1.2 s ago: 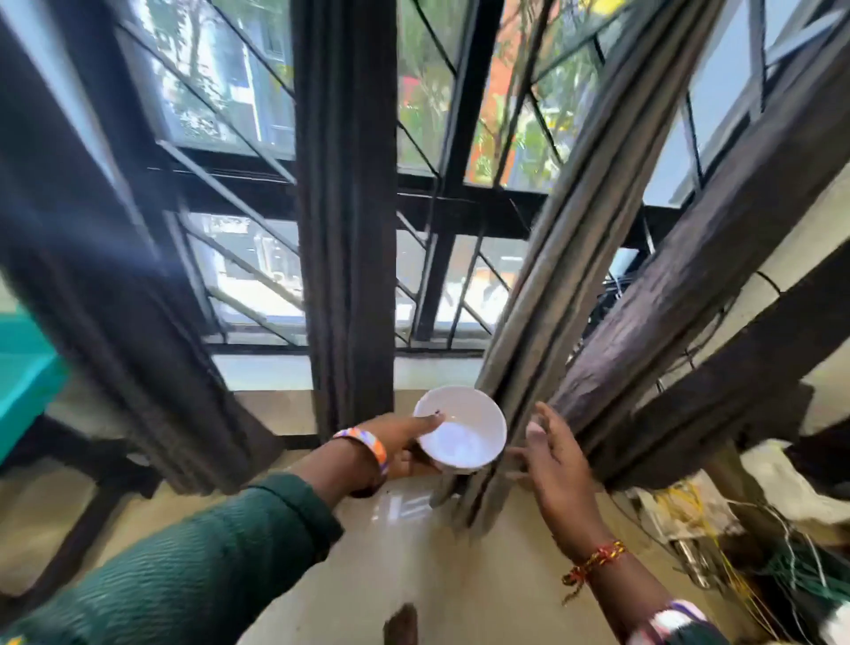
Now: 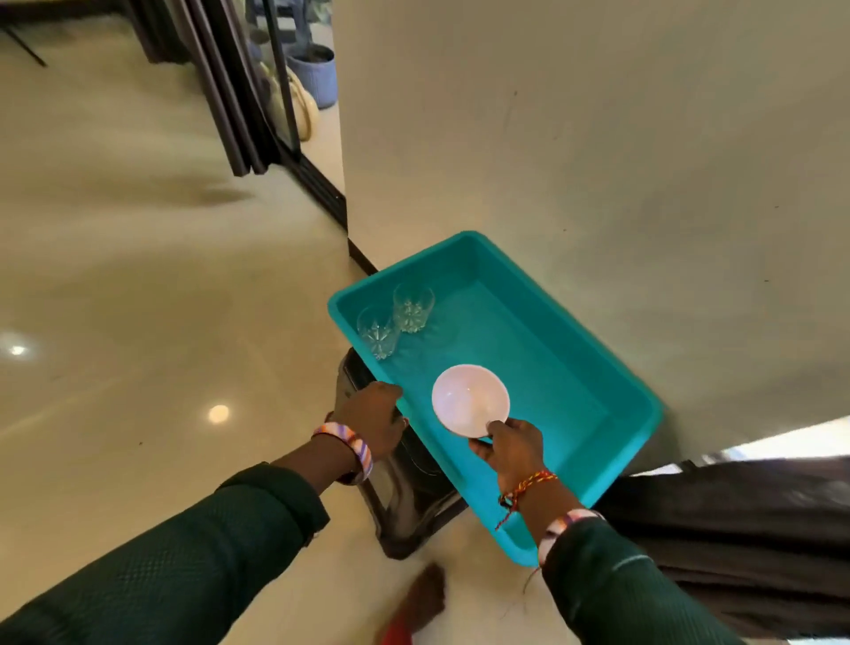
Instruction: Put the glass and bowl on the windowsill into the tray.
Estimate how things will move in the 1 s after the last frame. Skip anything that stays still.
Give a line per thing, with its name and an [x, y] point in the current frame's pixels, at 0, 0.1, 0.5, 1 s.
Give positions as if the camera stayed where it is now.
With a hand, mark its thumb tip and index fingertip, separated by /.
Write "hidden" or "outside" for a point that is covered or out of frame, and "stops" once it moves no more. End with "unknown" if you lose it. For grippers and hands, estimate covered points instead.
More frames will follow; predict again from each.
small white bowl: [470, 400] [459, 393] [427, 381] [427, 378]
left hand: [406, 409]/[398, 381] [409, 406]/[407, 366] [403, 391]/[384, 351] [404, 408]/[401, 387]
right hand: [484, 430]/[488, 423] [472, 419]/[477, 413] [441, 405]/[442, 398] [466, 425]/[469, 413]

